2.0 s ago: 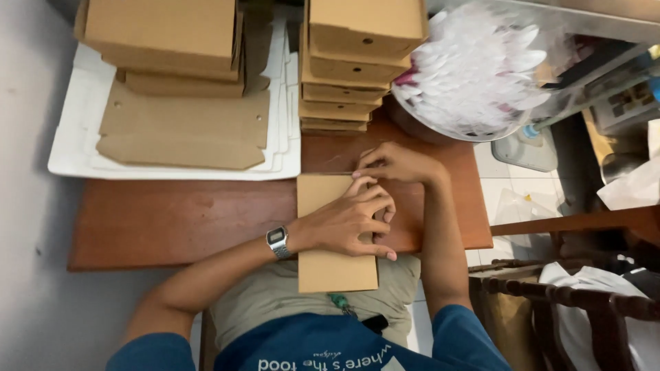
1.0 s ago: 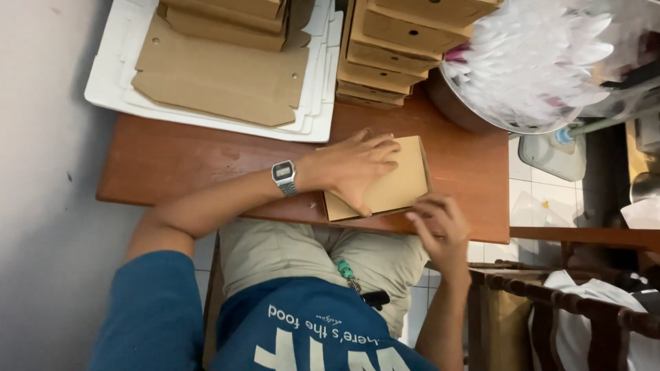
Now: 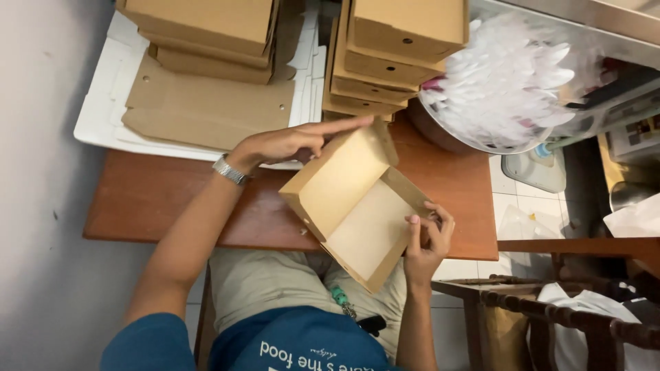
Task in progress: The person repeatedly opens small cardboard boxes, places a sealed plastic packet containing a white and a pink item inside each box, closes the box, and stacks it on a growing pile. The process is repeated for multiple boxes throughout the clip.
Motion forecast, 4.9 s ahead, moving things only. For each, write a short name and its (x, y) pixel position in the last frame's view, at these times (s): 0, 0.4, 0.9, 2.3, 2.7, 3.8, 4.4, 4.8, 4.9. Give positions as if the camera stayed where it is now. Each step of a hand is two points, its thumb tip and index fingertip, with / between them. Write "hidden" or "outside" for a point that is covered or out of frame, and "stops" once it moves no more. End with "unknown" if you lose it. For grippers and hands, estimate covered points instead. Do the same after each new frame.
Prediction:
brown cardboard box: (358, 204) (353, 193) (345, 198) (333, 203) (330, 201) (330, 197) (333, 192) stops
plastic packet with white spoon and pink item: hidden hidden hidden (506, 143) (382, 180) (348, 214) (351, 212) (352, 220) (352, 220)
left hand: (320, 148)/(365, 123) (327, 144)/(334, 138) (316, 139)/(323, 120) (309, 129)/(328, 119) (311, 128)/(324, 114) (314, 134)/(329, 123) (317, 135)/(333, 122) (308, 157)/(324, 103) (309, 156)/(321, 97)
right hand: (416, 215)/(409, 219) (414, 208)/(411, 206) (422, 176)/(421, 166) (597, 110)/(599, 107) (418, 191)/(412, 184) (358, 251)/(352, 241) (345, 253)/(335, 246) (381, 231)/(373, 227) (409, 215)/(405, 209)

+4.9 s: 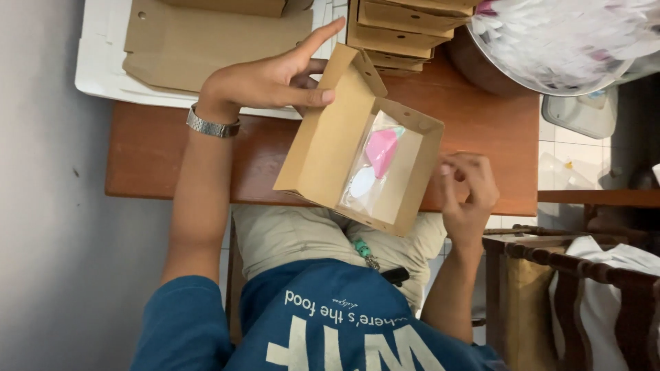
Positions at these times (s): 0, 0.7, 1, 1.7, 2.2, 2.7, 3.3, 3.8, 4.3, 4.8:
brown cardboard box: (361, 147) (383, 173) (392, 186) (407, 126) (415, 128) (416, 130) (409, 136) (393, 147) (393, 144) (419, 160)
left hand: (331, 100)/(344, 22) (397, 115)/(414, 116) (398, 86)/(401, 104) (364, 86)/(361, 67) (365, 88)/(367, 75) (364, 85)/(372, 79) (357, 130)/(377, 110) (360, 156)/(371, 120) (351, 147)/(359, 101) (407, 224)/(417, 172)
right hand: (444, 168)/(439, 161) (436, 172)/(483, 129) (459, 140)/(480, 117) (459, 127)/(478, 112) (506, 152)/(472, 118) (504, 138)/(474, 121) (477, 169)/(460, 161) (433, 184)/(467, 139) (428, 174)/(456, 126) (467, 147)/(453, 132)

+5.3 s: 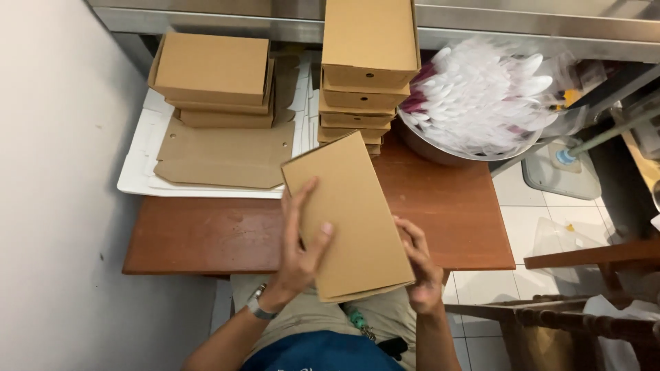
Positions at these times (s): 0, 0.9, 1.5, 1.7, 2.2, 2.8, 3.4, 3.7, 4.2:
brown cardboard box: (348, 218) (374, 8) outside outside outside (371, 51) stops
brown cardboard box: (211, 67) (211, 67) (211, 67) (211, 67) (211, 67) (205, 71) (336, 204) (359, 222) (374, 222)
left hand: (329, 226)/(311, 177) outside outside (316, 34)/(314, 2) (328, 48)/(327, 7) (240, 105)/(244, 85) (380, 257)/(384, 235) (393, 252)/(395, 240) (376, 251)/(389, 209)
right hand: (421, 296)/(404, 233) (390, 212)/(379, 214) (418, 179)/(405, 176) (431, 104)/(443, 71) (415, 73)/(425, 42) (421, 147)/(414, 145) (426, 146)/(417, 146) (443, 142)/(432, 145) (405, 151)/(402, 153)

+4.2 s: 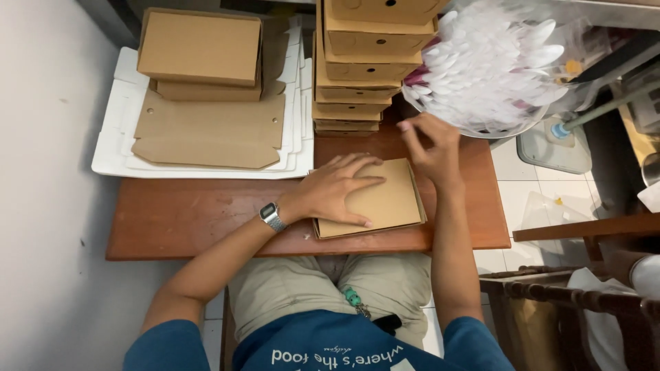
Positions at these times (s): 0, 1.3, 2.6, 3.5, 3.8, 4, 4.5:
brown cardboard box: (369, 199) (359, 186) (357, 212) (345, 215) (341, 214) stops
plastic packet with white spoon and pink item: hidden hidden hidden hidden hidden (475, 46) (483, 71)
left hand: (370, 228)/(384, 185) (358, 209)/(367, 170) (335, 154)/(365, 140) (316, 172)/(340, 155) stops
right hand: (402, 123)/(399, 125) (411, 220)/(400, 200) (371, 220)/(379, 194) (445, 60)/(443, 48) (443, 58)/(448, 52) (467, 33)/(471, 35) (596, 5)/(597, 9)

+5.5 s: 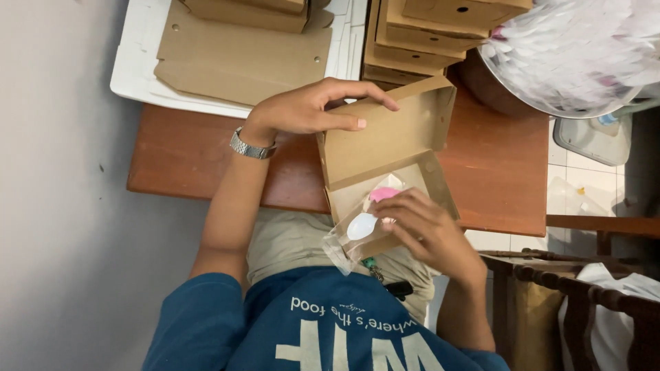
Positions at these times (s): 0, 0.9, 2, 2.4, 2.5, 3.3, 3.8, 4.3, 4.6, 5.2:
brown cardboard box: (390, 165) (385, 168) (381, 169) (386, 165) (395, 169) (403, 178) (405, 178) (406, 171) (403, 171) (403, 180)
plastic packet with white spoon and pink item: (366, 218) (369, 205) (401, 198) (419, 195) (419, 195) (419, 195) (419, 195) (419, 195) hidden hidden
left hand: (367, 124)/(396, 110) (364, 127)/(396, 113) (339, 191)/(325, 90) (344, 181)/(324, 131) (347, 171)/(329, 125) (328, 136)/(345, 136) (347, 162)/(346, 143) (342, 163)/(343, 137) (342, 167)/(343, 144) (366, 200)/(351, 141)
right hand: (382, 229)/(372, 216) (377, 212)/(375, 204) (414, 211)/(411, 209) (440, 186)/(444, 180) (456, 173)/(476, 150) (490, 197)/(463, 153) (484, 181)/(466, 154) (472, 182)/(463, 161) (470, 189)/(457, 169) (461, 190)/(464, 170)

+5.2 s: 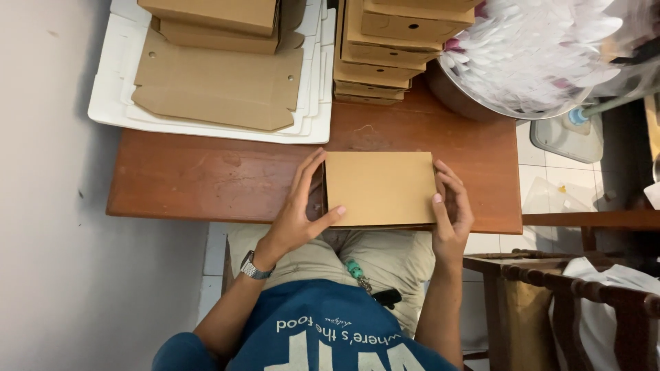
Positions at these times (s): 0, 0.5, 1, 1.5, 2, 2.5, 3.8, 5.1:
brown cardboard box: (379, 189) (380, 190) (378, 199) (395, 198) (407, 161) (399, 168) hidden outside
left hand: (344, 211)/(327, 155) (349, 220)/(328, 153) (388, 262)/(356, 164) (402, 260)/(395, 198) (342, 190)/(327, 142) (347, 202)/(332, 152) (306, 152)/(311, 146) (228, 35)/(221, 21)
right hand: (435, 195)/(437, 176) (424, 198)/(437, 169) (434, 187)/(404, 173) (450, 184)/(428, 170) (462, 207)/(492, 176) (481, 197)/(477, 169) unknown

